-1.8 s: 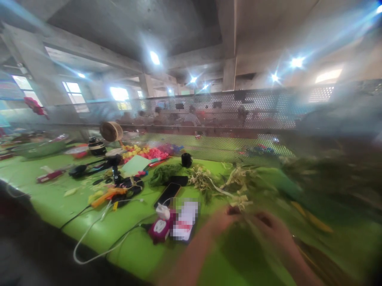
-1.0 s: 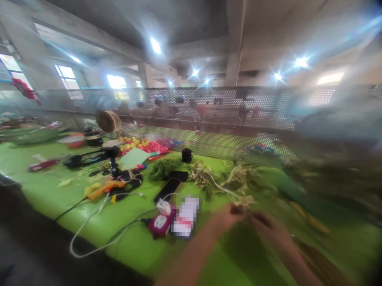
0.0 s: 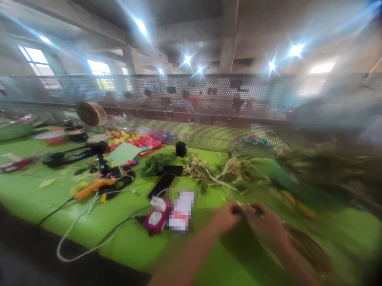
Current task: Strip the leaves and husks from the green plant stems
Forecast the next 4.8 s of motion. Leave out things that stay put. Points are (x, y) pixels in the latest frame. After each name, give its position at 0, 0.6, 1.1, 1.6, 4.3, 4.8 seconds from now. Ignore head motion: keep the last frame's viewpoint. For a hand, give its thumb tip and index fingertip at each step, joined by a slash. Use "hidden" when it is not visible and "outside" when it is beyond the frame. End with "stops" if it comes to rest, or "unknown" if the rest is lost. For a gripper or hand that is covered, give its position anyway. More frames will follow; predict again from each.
small pale green sprig: (246, 208) (248, 206) (228, 184) (199, 160) hidden hidden
plant stem with pale yellow husks: (234, 168) (234, 168) (234, 168) (234, 168) (255, 173) (254, 173)
left hand: (245, 218)/(246, 215) (248, 219)/(249, 210) (233, 193)/(231, 189) (205, 161)/(201, 156) (249, 195)/(246, 190) (248, 189)/(248, 192)
right hand: (248, 208)/(249, 208) (251, 206)/(249, 204) (249, 209)/(246, 206) (250, 213)/(247, 216) (264, 182)/(262, 177) (262, 183)/(262, 180)

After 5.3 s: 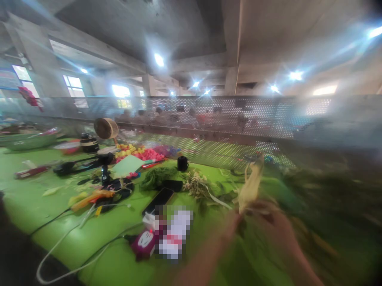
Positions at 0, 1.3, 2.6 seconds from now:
plant stem with pale yellow husks: (249, 191) (239, 189) (234, 183)
left hand: (247, 212)/(249, 216) (237, 203)/(239, 207) (231, 199)/(230, 200)
right hand: (252, 211)/(251, 208) (247, 220)/(243, 219) (267, 211)/(272, 200)

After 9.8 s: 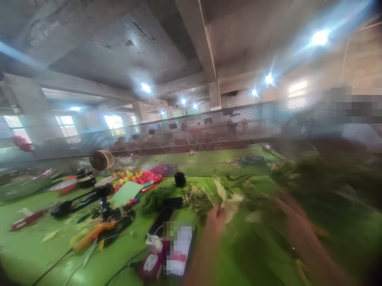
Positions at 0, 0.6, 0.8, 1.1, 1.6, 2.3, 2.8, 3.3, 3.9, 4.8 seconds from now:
plant stem with pale yellow husks: (232, 207) (248, 216) (243, 215) (248, 217) (244, 215) (244, 218) (244, 217) (244, 218) (246, 219) (239, 214)
left hand: (228, 208)/(229, 210) (250, 227)/(249, 220) (249, 226)/(247, 218) (246, 231)/(247, 223) (245, 226)/(245, 220) (239, 225)/(242, 225) (238, 215)/(239, 217) (247, 220)/(246, 221) (252, 225)/(250, 228) (241, 216)/(244, 223)
right hand: (273, 198)/(269, 198) (257, 205)/(255, 207) (249, 209)/(248, 212) (258, 203)/(256, 205) (251, 208)/(249, 207) (254, 217)/(255, 221) (265, 212)/(263, 201) (248, 215)/(248, 219) (254, 218)/(255, 221) (246, 215)/(246, 217)

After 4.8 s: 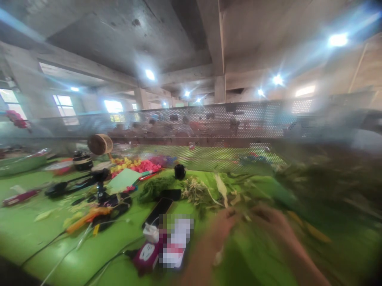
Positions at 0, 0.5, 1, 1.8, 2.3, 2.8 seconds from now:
left hand: (246, 215)/(247, 222) (249, 217)/(249, 224) (251, 214)/(250, 221) (244, 216)/(244, 217) (245, 218)/(247, 212) (241, 212)/(238, 206)
right hand: (251, 215)/(250, 216) (251, 216)/(249, 221) (251, 212)/(251, 218) (254, 211)/(251, 213) (261, 207)/(257, 202) (248, 216)/(248, 218)

